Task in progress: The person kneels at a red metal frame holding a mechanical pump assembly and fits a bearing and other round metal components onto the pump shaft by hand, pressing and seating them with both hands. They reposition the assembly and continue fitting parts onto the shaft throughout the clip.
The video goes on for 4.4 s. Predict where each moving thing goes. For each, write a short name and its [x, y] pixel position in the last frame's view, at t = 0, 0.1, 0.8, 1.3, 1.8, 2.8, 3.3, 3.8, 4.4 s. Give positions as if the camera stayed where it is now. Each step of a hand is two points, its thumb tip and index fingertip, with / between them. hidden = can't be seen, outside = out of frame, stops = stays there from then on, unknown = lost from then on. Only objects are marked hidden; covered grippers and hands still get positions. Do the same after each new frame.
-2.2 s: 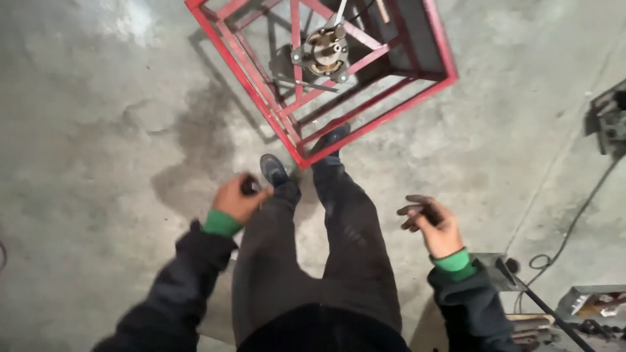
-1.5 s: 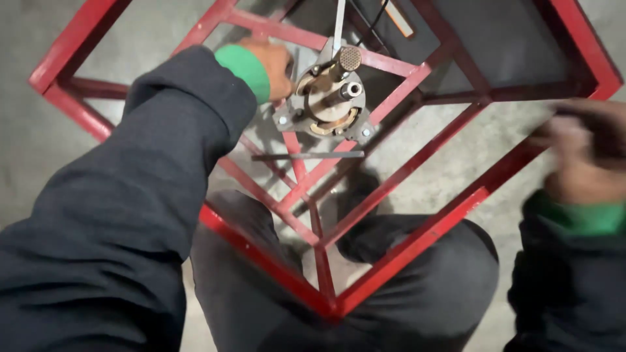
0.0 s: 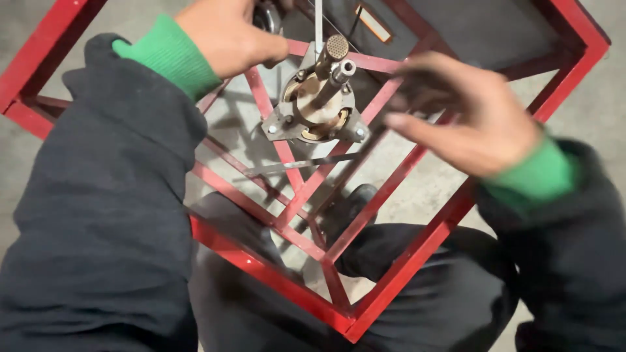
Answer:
round steel bearing: [266, 18] [260, 17] [263, 0] outside [344, 46] [372, 64] [362, 71] [380, 78] [351, 72]
small steel nut: [341, 74] [341, 74] [335, 66] [341, 66] [418, 25] [403, 97] [424, 98] [448, 100] hidden
left hand: [288, 50]/[290, 17] [278, 47]/[271, 14] [282, 34]/[281, 27] [313, 29]/outside [358, 33]/outside [367, 95]/[370, 18] [354, 82]/[361, 43] [364, 110]/[387, 43] [325, 24]/[356, 48]
right hand: [394, 125]/[392, 74] [356, 106]/[354, 47] [330, 87]/[338, 54] [348, 77]/[357, 47] [436, 30]/[427, 5] [407, 55]/[371, 93] [405, 75]/[369, 86] [389, 97]/[405, 54] [382, 48]/[361, 85]

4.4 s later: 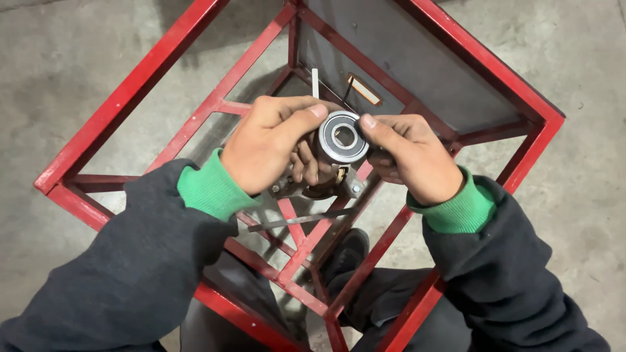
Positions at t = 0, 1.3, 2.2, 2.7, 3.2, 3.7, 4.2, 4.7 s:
round steel bearing: [343, 137] [340, 134] [336, 149] [332, 151] [323, 149] [324, 146] [330, 154] [330, 154]
small steel nut: hidden [388, 143] hidden hidden hidden [359, 115] [376, 113] hidden
thin metal hex key: hidden hidden hidden hidden hidden hidden [322, 100] [326, 122]
left hand: [320, 105]/[347, 118] [315, 123]/[344, 118] [332, 146]/[339, 133] [321, 147]/[312, 135] [312, 149]/[317, 142] [312, 144]/[320, 139] [316, 116]/[325, 96] [352, 160]/[372, 131]
right hand: [368, 118]/[353, 145] [373, 119]/[374, 148] [351, 151]/[345, 160] [349, 153]/[346, 164] [335, 153]/[338, 160] [352, 120]/[348, 114] [386, 111]/[369, 89] [356, 151]/[371, 116]

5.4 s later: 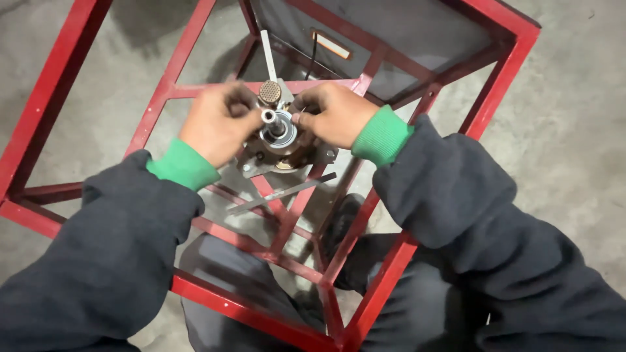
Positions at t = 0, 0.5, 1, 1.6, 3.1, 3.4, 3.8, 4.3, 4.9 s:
small steel nut: hidden hidden hidden hidden [247, 73] [293, 116] [284, 121] stops
thin metal hex key: [300, 114] hidden hidden hidden [305, 110] [309, 106] [308, 96] hidden hidden
left hand: [261, 110]/[253, 108] [267, 117]/[256, 115] [269, 118]/[258, 115] [267, 120]/[259, 116] [255, 81]/[242, 75] [293, 122]/[280, 92] [290, 137]/[295, 87] [283, 143]/[287, 85] [287, 131]/[276, 105]
right hand: [294, 118]/[290, 118] [288, 123]/[278, 121] [281, 122]/[281, 128] [279, 107]/[278, 117] [301, 121]/[300, 110] [301, 120]/[301, 105] [315, 116]/[316, 111] [301, 127]/[299, 125] [301, 113]/[295, 106]

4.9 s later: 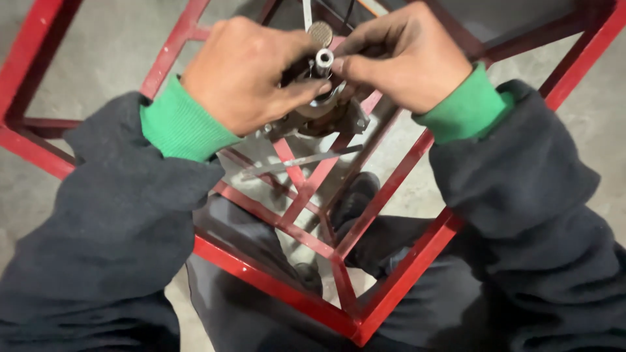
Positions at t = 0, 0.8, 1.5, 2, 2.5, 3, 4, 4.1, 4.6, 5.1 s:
round steel bearing: [321, 93] [321, 93] [321, 93] [321, 93] [321, 93] [321, 93] [313, 81] [315, 82] [318, 82] [314, 77]
left hand: [326, 83]/[317, 51] [306, 78]/[320, 41] [312, 89]/[315, 54] [310, 86]/[310, 53] [316, 83]/[311, 55] [324, 85]/[314, 53] [312, 85]/[301, 60] [310, 85]/[301, 61] [316, 85]/[296, 63] [300, 55]/[296, 57]
right hand: [342, 64]/[334, 57] [341, 69]/[327, 53] [336, 69]/[334, 52] [338, 69]/[333, 52] [342, 61]/[334, 49] [348, 51]/[340, 48] [326, 73]/[320, 63] [326, 71]/[320, 64] [329, 81]/[313, 59] [334, 59]/[318, 42]

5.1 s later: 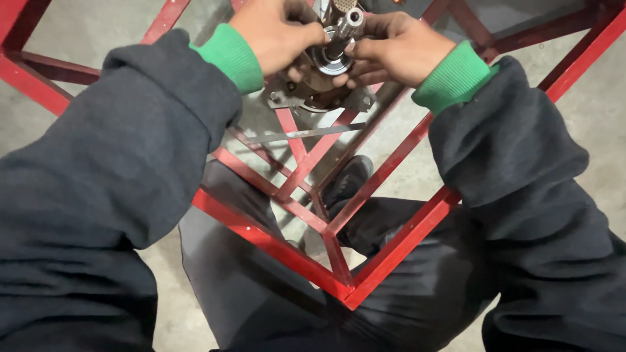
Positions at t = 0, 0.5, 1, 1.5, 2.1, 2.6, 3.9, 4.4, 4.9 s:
round steel bearing: [333, 58] [335, 56] [332, 56] [332, 54] [335, 60] [367, 125] [367, 125] [367, 125] [363, 56]
left hand: [323, 34]/[317, 36] [323, 33]/[322, 37] [323, 34]/[326, 34] [327, 30]/[335, 34] [329, 35]/[334, 40] [375, 27]/[387, 7] [441, 121]/[468, 65] [420, 63]/[430, 21] [358, 26]/[357, 34]
right hand: [354, 43]/[338, 26] [354, 44]/[343, 39] [351, 43]/[340, 31] [352, 40]/[332, 27] [359, 25]/[351, 30] [494, 111]/[507, 101] [438, 254]/[442, 227] [494, 194]/[499, 174] [397, 70]/[405, 43]

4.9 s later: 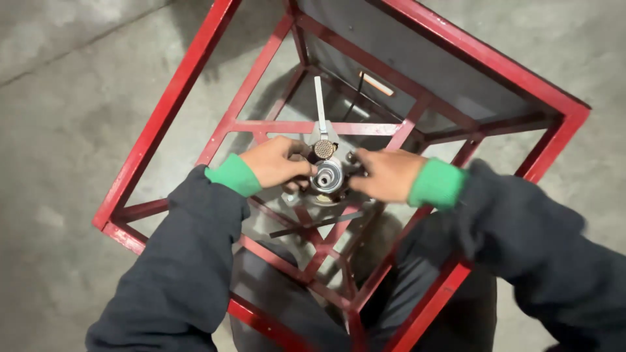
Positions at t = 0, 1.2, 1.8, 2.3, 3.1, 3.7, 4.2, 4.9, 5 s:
round steel bearing: [327, 176] [323, 183] [330, 175] [332, 164] [329, 158] [334, 152] [337, 151] stops
left hand: [312, 166]/[317, 163] [308, 162]/[305, 149] [316, 169]/[323, 173] [313, 162]/[312, 167] [310, 160]/[310, 166] [318, 149]/[308, 158] [319, 153]/[308, 154] [316, 149]/[310, 150] [313, 150]/[308, 155]
right hand: [354, 183]/[361, 154] [336, 178]/[335, 180] [335, 174]/[332, 183] [340, 161]/[337, 170] [344, 157]/[332, 158] [349, 151]/[337, 148] [353, 153]/[342, 150] [347, 139]/[341, 142] [350, 142]/[345, 143]

